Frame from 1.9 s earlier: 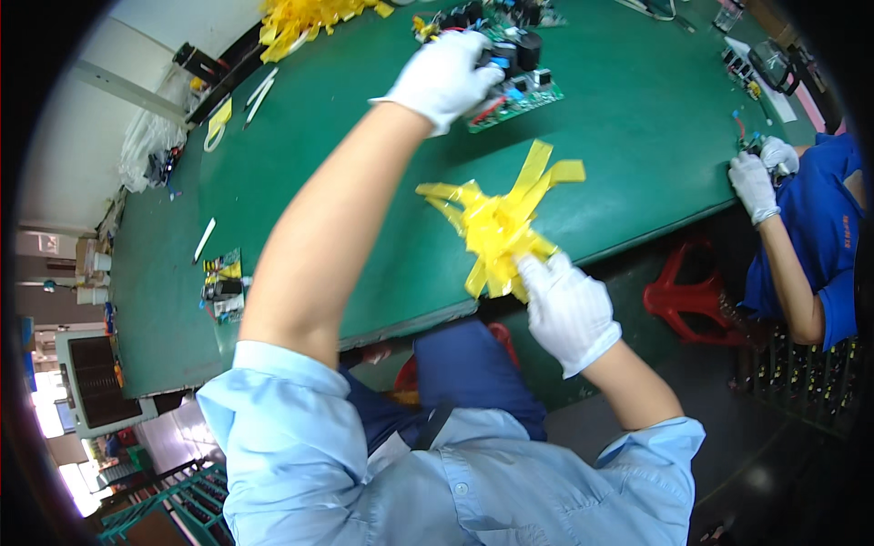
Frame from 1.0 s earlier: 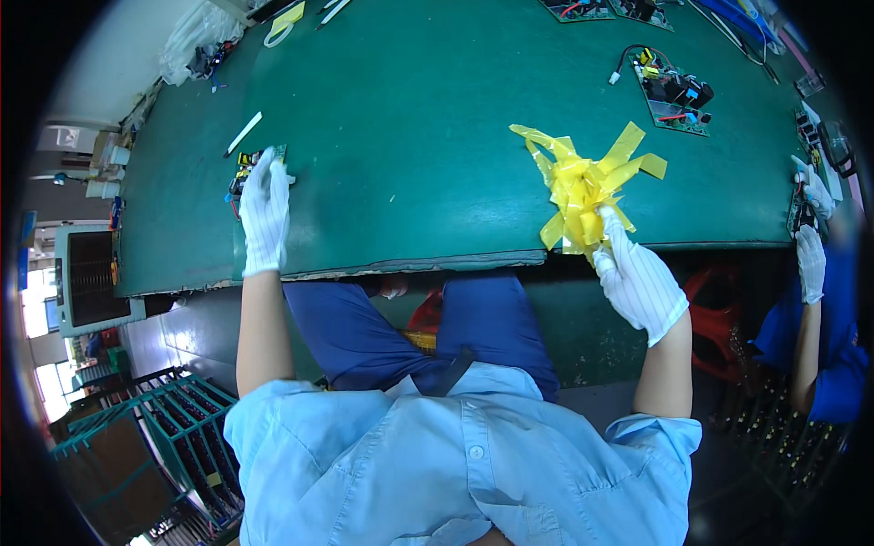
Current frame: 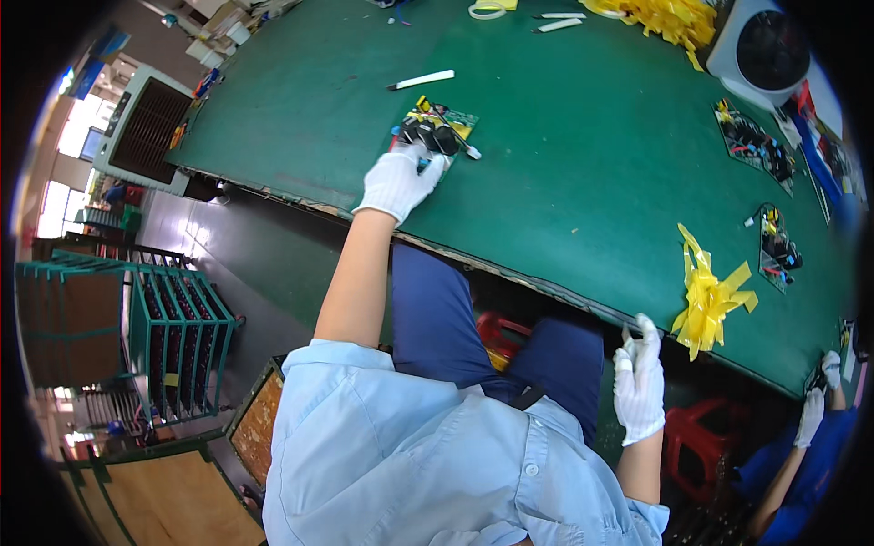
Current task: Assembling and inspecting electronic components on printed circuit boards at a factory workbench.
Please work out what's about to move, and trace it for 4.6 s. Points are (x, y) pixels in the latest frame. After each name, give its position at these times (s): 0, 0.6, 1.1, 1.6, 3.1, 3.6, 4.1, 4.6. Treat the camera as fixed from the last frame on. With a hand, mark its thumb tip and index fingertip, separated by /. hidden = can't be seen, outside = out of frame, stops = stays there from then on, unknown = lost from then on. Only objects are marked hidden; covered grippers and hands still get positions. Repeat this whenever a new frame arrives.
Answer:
small circuit board with black capacitors: (432, 136) (456, 141) (520, 200) (502, 224) (503, 221) (509, 222) (513, 221) (501, 216)
strip of yellow tape: hidden hidden hidden hidden (514, 209) (516, 205) (534, 199) hidden
left hand: (439, 156)/(420, 147) (489, 156)/(464, 143) (567, 230)/(565, 221) (509, 156)/(489, 158) (513, 181)/(519, 154) (506, 174)/(506, 128) (504, 168)/(477, 122) (464, 214)/(489, 193)
right hand: (622, 354)/(645, 316) (623, 332)/(631, 308) (633, 319)/(642, 297) (610, 304)/(616, 282) (549, 243)/(536, 216) (541, 224)/(535, 208) (588, 232)/(576, 214) (707, 351)/(712, 317)

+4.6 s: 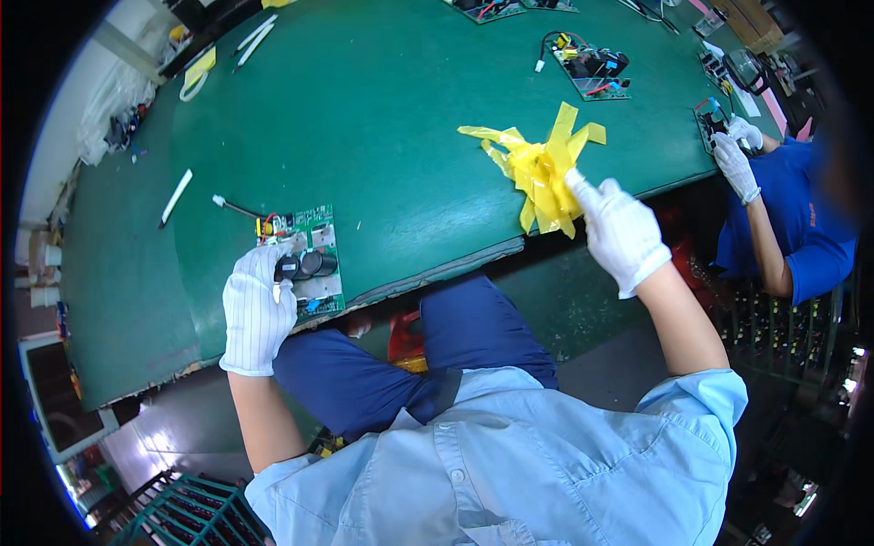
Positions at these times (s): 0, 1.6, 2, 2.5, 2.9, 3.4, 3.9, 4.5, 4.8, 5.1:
small circuit board with black capacitors: (300, 262) (602, 140) (641, 151) stops
large green circuit board with cable: hidden hidden hidden hidden hidden (524, 525) (521, 535) (267, 539) (260, 309) (307, 244)
small metal blade: hidden hidden (585, 316) hidden hidden hidden hidden (444, 299) (476, 277) (410, 284)
left hand: (278, 281)/(281, 248) (573, 168)/(614, 131) (655, 155)/(640, 131) (286, 370)/(262, 363) outside (552, 515)/(534, 529) (533, 540)/(514, 537) (297, 538)/(276, 525) (238, 305)/(243, 277) (260, 249)/(278, 222)
right hand: (593, 210)/(574, 176) (582, 317)/(567, 274) (591, 330)/(581, 297) (534, 321)/(502, 279) (412, 335)/(364, 318) (380, 379)/(338, 355) (440, 314)/(407, 301) (442, 322)/(403, 287) (466, 297)/(450, 245) (423, 305)/(411, 273)

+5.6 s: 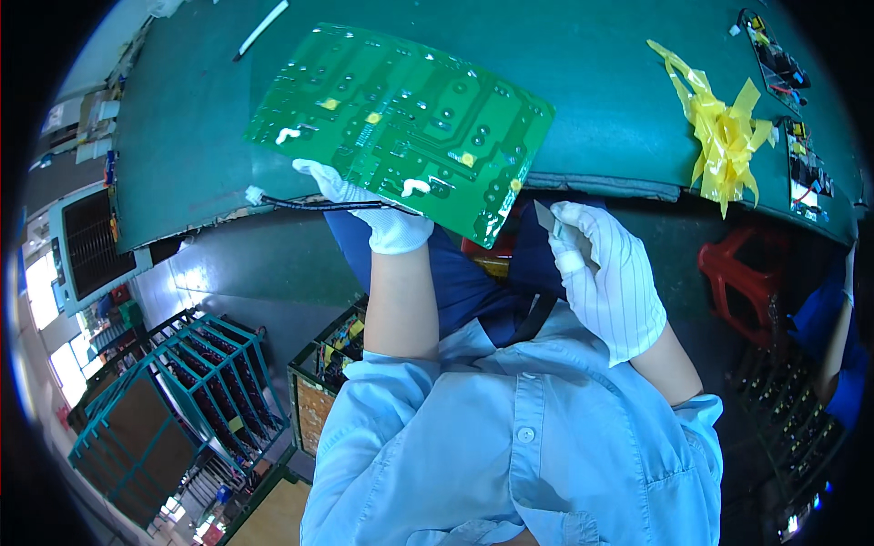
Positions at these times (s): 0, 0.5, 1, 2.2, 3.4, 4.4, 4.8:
large green circuit board with cable: (403, 126) (398, 131) (406, 127) (404, 115) (436, 115) stops
small metal blade: (548, 218) (542, 210) (544, 208) hidden (517, 191) (452, 114) (446, 112)
left hand: (293, 164)/(329, 96) (306, 181)/(318, 119) (321, 167)/(339, 123) (306, 152)/(335, 93) (334, 107)/(381, 70) (345, 107)/(407, 69) (349, 104)/(413, 67)
right hand: (560, 242)/(561, 208) (554, 240)/(557, 213) (556, 235)/(557, 209) (553, 211)/(525, 159) (545, 210)/(527, 145) (480, 123)/(445, 75) (474, 124)/(447, 75)

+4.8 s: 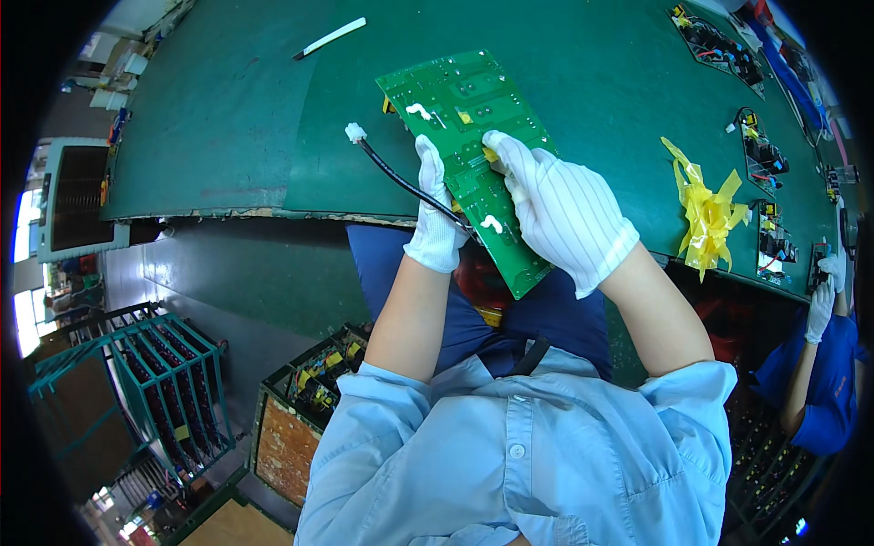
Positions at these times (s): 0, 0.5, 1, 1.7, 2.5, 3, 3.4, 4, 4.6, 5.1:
small metal blade: (498, 167) (496, 169) hidden hidden hidden (492, 139) (490, 138) hidden hidden (715, 259)
left hand: (412, 135)/(468, 117) (411, 137)/(466, 120) (408, 138)/(471, 120) (400, 136)/(470, 116) (408, 143)/(474, 121) (418, 142)/(475, 125) (417, 140)/(474, 125) (410, 144)/(478, 121) (389, 138)/(430, 115) (383, 133)/(411, 107)
right hand: (519, 182)/(507, 135) (516, 186)/(501, 147) (545, 142)/(514, 112) (521, 180)/(493, 144) (505, 131)/(481, 104) (515, 149)/(483, 98) (511, 149)/(490, 103) (529, 112)/(503, 82) (669, 205)/(688, 177) (700, 254)/(740, 229)

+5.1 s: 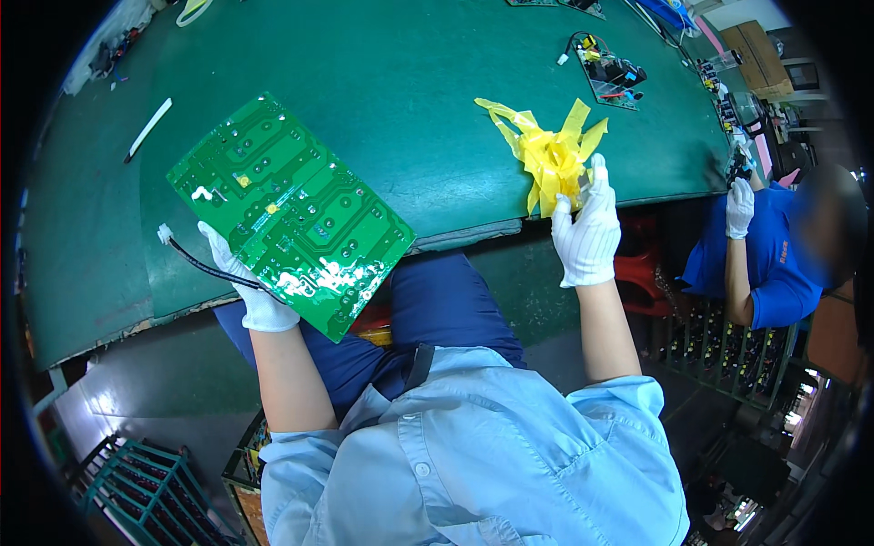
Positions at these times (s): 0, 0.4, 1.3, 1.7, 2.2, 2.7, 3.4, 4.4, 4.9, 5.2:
large green circuit board with cable: (291, 213) (289, 213) (288, 215) (286, 216) (284, 217) (285, 219) (286, 221) (292, 213) (303, 211) (308, 208)
small metal blade: (583, 195) (585, 196) (603, 197) (600, 209) (607, 223) (592, 232) (567, 246) (308, 208) (273, 179) (287, 174)
right hand: (565, 196)/(600, 155) (576, 213)/(606, 166) (599, 201)/(625, 158) (591, 222)/(610, 190) (601, 231)/(619, 200) (587, 234)/(588, 200) (579, 264)/(573, 223) (337, 213)/(305, 189) (297, 175)/(272, 152) (308, 170)/(292, 156)

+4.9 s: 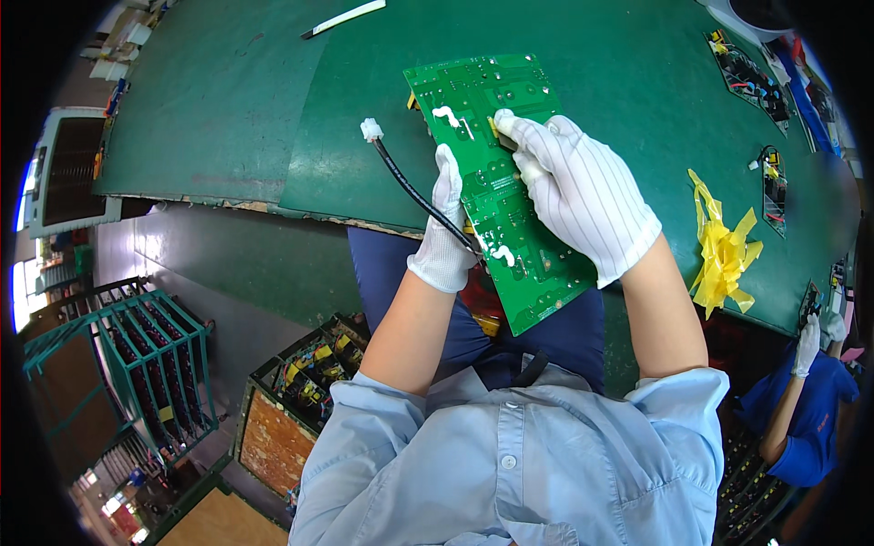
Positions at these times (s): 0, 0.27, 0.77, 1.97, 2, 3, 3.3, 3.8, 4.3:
large green circuit board with cable: (507, 184) (512, 184) (510, 186) (479, 177) (484, 179) (450, 131) (503, 158) (512, 191) (475, 229)
small metal blade: (507, 142) (522, 146) (526, 145) hidden hidden (675, 316) (667, 273) (627, 212) (598, 271)
left hand: (413, 142)/(494, 125) (421, 139)/(501, 130) (430, 138)/(491, 134) (390, 124)/(440, 98) (393, 126)/(441, 99) (351, 121)/(406, 69) (500, 213)/(579, 104) (551, 271)/(580, 160) (483, 292)/(556, 238)
right hand: (534, 153)/(516, 116) (545, 155)/(536, 132) (547, 157)/(539, 138) (625, 298)/(619, 262) (655, 309)/(657, 275) (672, 329)/(682, 288) (658, 283)/(668, 258) (625, 225)/(630, 213) (607, 284)/(612, 260)

